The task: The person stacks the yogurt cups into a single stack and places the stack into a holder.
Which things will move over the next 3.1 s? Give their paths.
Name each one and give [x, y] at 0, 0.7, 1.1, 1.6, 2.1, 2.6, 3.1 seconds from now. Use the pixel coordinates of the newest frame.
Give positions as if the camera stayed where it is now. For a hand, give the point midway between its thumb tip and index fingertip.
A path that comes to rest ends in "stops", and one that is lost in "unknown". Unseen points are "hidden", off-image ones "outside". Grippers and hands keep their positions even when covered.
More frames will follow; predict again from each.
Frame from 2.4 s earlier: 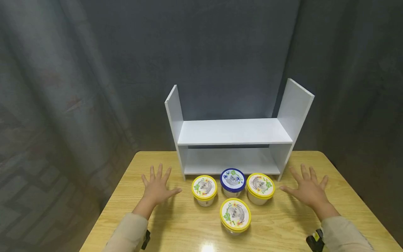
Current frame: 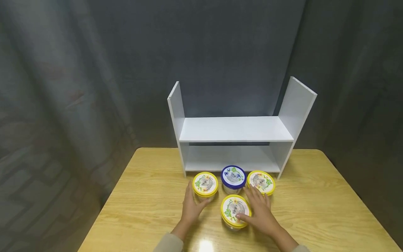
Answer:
yellow-lidded yogurt cup: [236, 213] [235, 213] [235, 212] [236, 212] [235, 211] [238, 205] [239, 195]
right hand: [244, 203] [239, 211] [239, 214] [240, 214] [241, 213] [243, 206] [245, 197]

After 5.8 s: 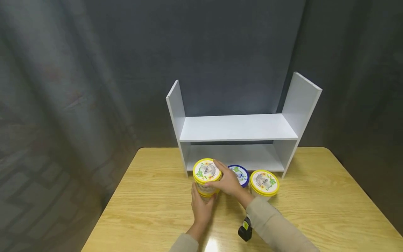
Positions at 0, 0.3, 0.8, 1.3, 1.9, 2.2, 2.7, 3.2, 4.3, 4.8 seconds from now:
right hand: [211, 173] [211, 173] [215, 172] [226, 175] [245, 175] [256, 175] unknown

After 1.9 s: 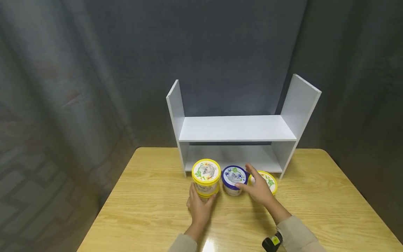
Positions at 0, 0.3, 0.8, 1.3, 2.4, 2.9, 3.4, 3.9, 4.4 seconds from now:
yellow-lidded yogurt cup: [266, 183] [266, 183] [266, 183] [262, 186] [262, 187] [264, 184] [262, 175] [253, 169] [241, 162]
right hand: [244, 175] [255, 175] unknown

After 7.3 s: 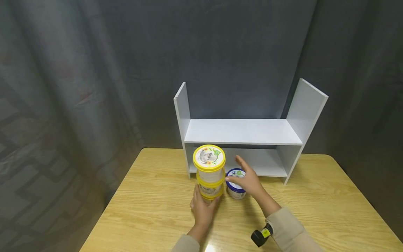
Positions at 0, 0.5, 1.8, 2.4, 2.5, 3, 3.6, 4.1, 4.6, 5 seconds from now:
blue-lidded yogurt cup: [236, 184] [236, 184] [238, 183] [238, 183] [238, 183] [237, 182] [240, 182] [243, 176] [244, 170] [246, 162]
right hand: [234, 168] [241, 175] [247, 183] [245, 183] [245, 183] [244, 183] [248, 182] [252, 176] [254, 170] [256, 160]

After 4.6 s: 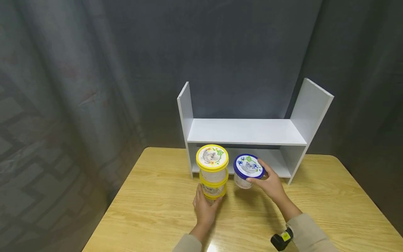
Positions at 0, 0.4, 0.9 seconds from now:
blue-lidded yogurt cup: [248, 170] [250, 162] [248, 145]
right hand: [257, 170] [260, 161] [259, 145]

